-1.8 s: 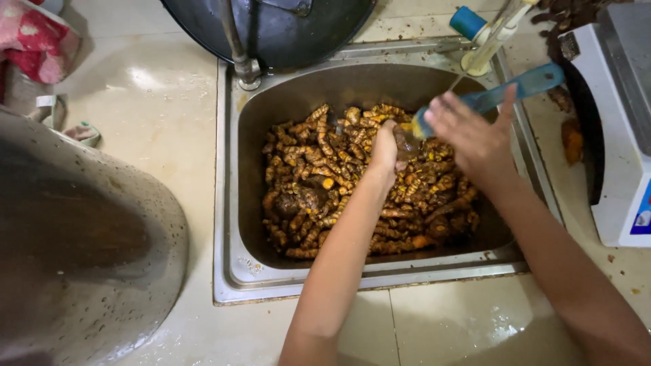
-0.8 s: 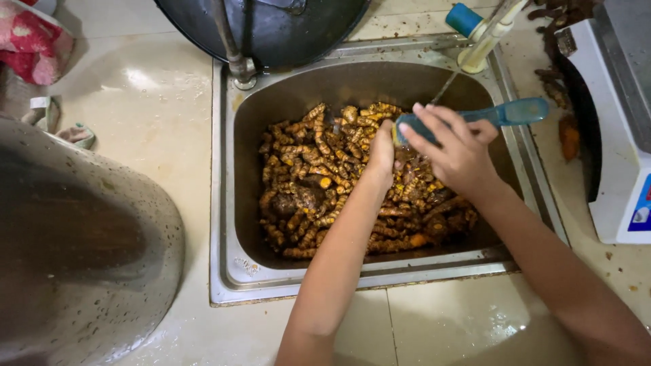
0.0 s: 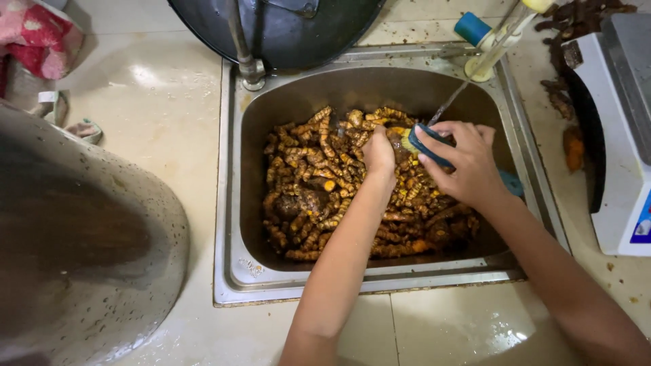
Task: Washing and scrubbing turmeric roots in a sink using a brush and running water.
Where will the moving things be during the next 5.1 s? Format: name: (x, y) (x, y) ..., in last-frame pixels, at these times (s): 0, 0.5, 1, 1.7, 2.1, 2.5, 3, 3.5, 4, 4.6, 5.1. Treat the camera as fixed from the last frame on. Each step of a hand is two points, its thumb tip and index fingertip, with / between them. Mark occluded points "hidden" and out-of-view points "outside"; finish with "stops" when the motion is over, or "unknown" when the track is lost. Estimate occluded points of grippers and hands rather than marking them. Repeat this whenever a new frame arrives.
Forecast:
blue scrub brush with yellow bristles: (448, 159) (433, 148) (462, 155) (464, 174) (467, 174) (484, 174) (478, 178) (478, 146) (451, 136) (454, 110) (448, 126)
large round turmeric root: (398, 145) (396, 149) (429, 161) (424, 181) (426, 181) (432, 184) (430, 185) (424, 162) (402, 147) (405, 147) (410, 159)
left hand: (386, 123)/(392, 134) (382, 128)/(395, 137) (435, 138)/(440, 156) (446, 159)/(435, 174) (444, 149)/(442, 166) (450, 149)/(447, 172) (457, 148)/(472, 164) (419, 139)/(421, 152) (395, 119)/(410, 126) (394, 130)/(405, 135) (404, 134)/(414, 142)
right hand: (422, 156)/(415, 134) (427, 172)/(436, 130) (447, 123)/(464, 142) (444, 147)/(458, 162) (446, 145)/(435, 149) (464, 157)/(444, 141) (456, 169)/(434, 153) (448, 131)/(440, 121) (417, 121)/(417, 119) (439, 98)/(440, 99) (428, 115)/(432, 114)

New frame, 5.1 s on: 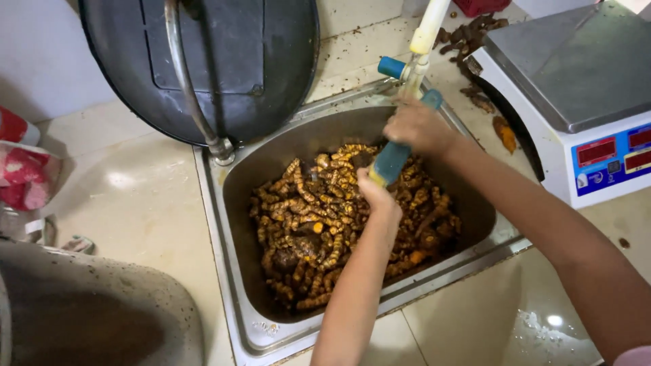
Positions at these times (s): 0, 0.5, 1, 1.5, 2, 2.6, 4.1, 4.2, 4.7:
blue scrub brush with yellow bristles: (401, 143) (396, 154) (413, 167) (405, 157) (401, 185) (397, 193) (405, 133) (401, 137) (392, 184)
large round turmeric root: (381, 180) (380, 182) (386, 181) (384, 172) (394, 219) (374, 216) (384, 149) (383, 153) (383, 240)
left hand: (369, 161)/(380, 165) (373, 162)/(381, 166) (375, 162)/(384, 168) (370, 156)/(375, 172) (382, 199)/(388, 210) (363, 195)/(373, 200) (392, 128)/(391, 132) (389, 134)/(388, 136) (375, 219)/(379, 225)
right hand: (381, 140)/(385, 138) (380, 142)/(377, 142) (404, 166)/(398, 161) (400, 185)/(386, 136) (391, 210)/(369, 181) (389, 213)/(374, 182) (404, 140)/(408, 139) (400, 147)/(401, 143) (389, 192)/(388, 183)

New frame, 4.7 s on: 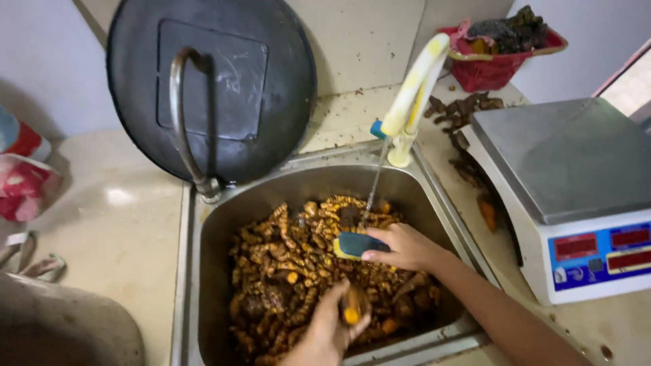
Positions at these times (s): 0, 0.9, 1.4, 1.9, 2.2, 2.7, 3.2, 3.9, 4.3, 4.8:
blue scrub brush with yellow bristles: (368, 247) (367, 270) (379, 262) (377, 271) (363, 291) (363, 287) (366, 275) (374, 270) (379, 204) (361, 281)
large round turmeric root: (353, 304) (340, 306) (330, 294) (332, 298) (332, 298) (335, 290) (335, 290) (336, 290) (339, 290) (335, 287)
left hand: (347, 280)/(352, 287) (333, 276)/(349, 289) (316, 270)/(327, 278) (319, 275)/(329, 281) (335, 293)/(330, 283) (330, 274)/(345, 277) (325, 275)/(344, 278) (327, 270)/(343, 274) (326, 268)/(339, 275) (328, 273)/(344, 281)
right hand: (363, 256)/(366, 245) (360, 294)/(362, 268) (356, 265)/(371, 259) (356, 271)/(371, 265) (345, 281)/(361, 279) (340, 283)/(364, 276) (345, 269)/(366, 271) (358, 264)/(373, 260) (368, 210)/(388, 225) (342, 265)/(366, 271)

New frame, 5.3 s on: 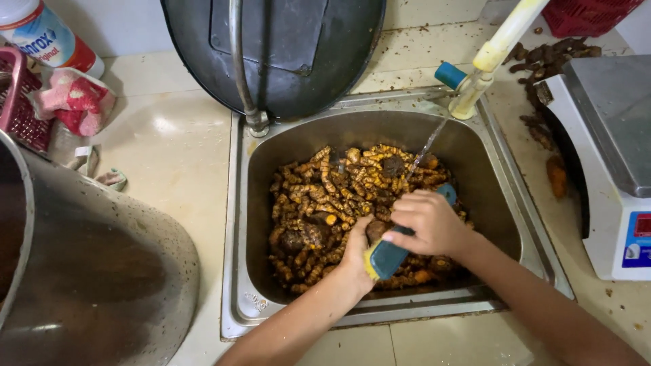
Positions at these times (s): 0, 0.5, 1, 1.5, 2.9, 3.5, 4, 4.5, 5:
blue scrub brush with yellow bristles: (404, 238) (412, 227) (406, 230) (411, 229) (436, 209) (414, 225) (435, 157) (405, 209) (403, 203)
left hand: (375, 221)/(386, 232) (372, 218)/(389, 229) (371, 216)/(388, 228) (370, 214)/(387, 227) (375, 217)/(390, 227) (374, 211)/(395, 221) (363, 207)/(378, 213) (362, 211)/(378, 210) (361, 201)/(375, 214)
right hand: (385, 234)/(406, 231) (391, 231)/(408, 219) (393, 221)/(391, 216) (409, 215)/(378, 207) (413, 230)/(394, 189) (398, 241)/(378, 200) (417, 131)/(430, 172) (380, 214)/(391, 210) (381, 210)/(387, 205)

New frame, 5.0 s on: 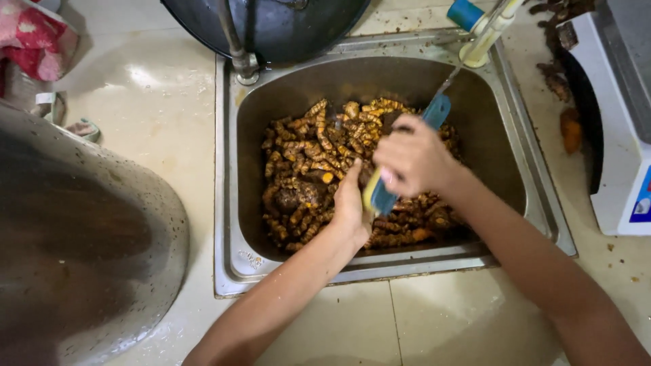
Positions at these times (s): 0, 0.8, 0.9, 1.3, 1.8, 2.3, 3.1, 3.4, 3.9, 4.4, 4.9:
blue scrub brush with yellow bristles: (405, 161) (423, 149) (422, 152) (422, 156) (428, 137) (419, 160) (439, 157) (437, 155) (457, 125) (425, 158) (418, 166)
large round turmeric root: (369, 185) (374, 183) (373, 181) (376, 182) (382, 177) (381, 184) (391, 179) (384, 178) (388, 183) (378, 178) (380, 178)
left hand: (361, 158)/(374, 173) (368, 155)/(371, 165) (364, 154)/(367, 166) (367, 155)/(365, 169) (374, 148)/(380, 164) (372, 152)/(380, 167) (413, 173)/(394, 167) (403, 168)/(389, 165) (382, 168)/(373, 164) (374, 158)/(384, 153) (377, 149)/(378, 152)
right hand: (382, 168)/(387, 163) (401, 153)/(408, 156) (396, 158)/(405, 160) (401, 160)/(409, 162) (415, 121)/(417, 135) (405, 141)/(410, 153) (418, 170)/(424, 167) (418, 170)/(419, 166) (454, 102)/(444, 123) (407, 158)/(406, 162) (390, 175)/(401, 173)

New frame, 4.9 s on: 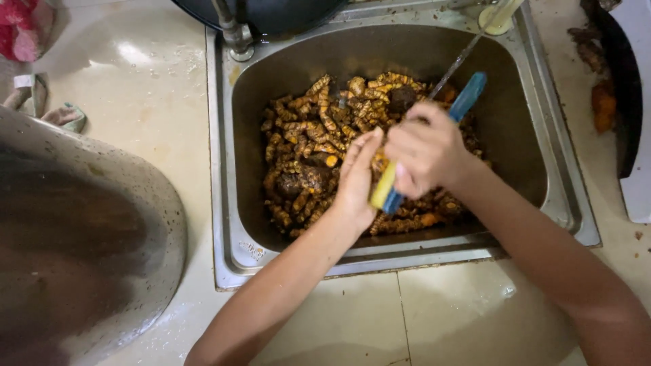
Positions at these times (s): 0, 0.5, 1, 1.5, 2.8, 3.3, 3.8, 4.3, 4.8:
blue scrub brush with yellow bristles: (425, 147) (438, 135) (459, 79) (463, 79) (423, 163) (423, 163) (423, 163) (418, 149) (431, 146)
large round turmeric root: (384, 160) (385, 147) (385, 148) (391, 148) (368, 158) (368, 156) (373, 157) (369, 154) (374, 157)
left hand: (380, 129)/(382, 131) (369, 133)/(377, 135) (361, 129)/(395, 133) (380, 127)/(396, 135) (352, 143)/(370, 149) (358, 134)/(362, 151) (365, 135)/(364, 148) (362, 128)/(364, 142) (364, 136)/(360, 148)
right hand: (394, 157)/(407, 154) (415, 134)/(415, 135) (476, 48)/(448, 72) (469, 44)/(440, 75) (466, 17)/(472, 27) unknown

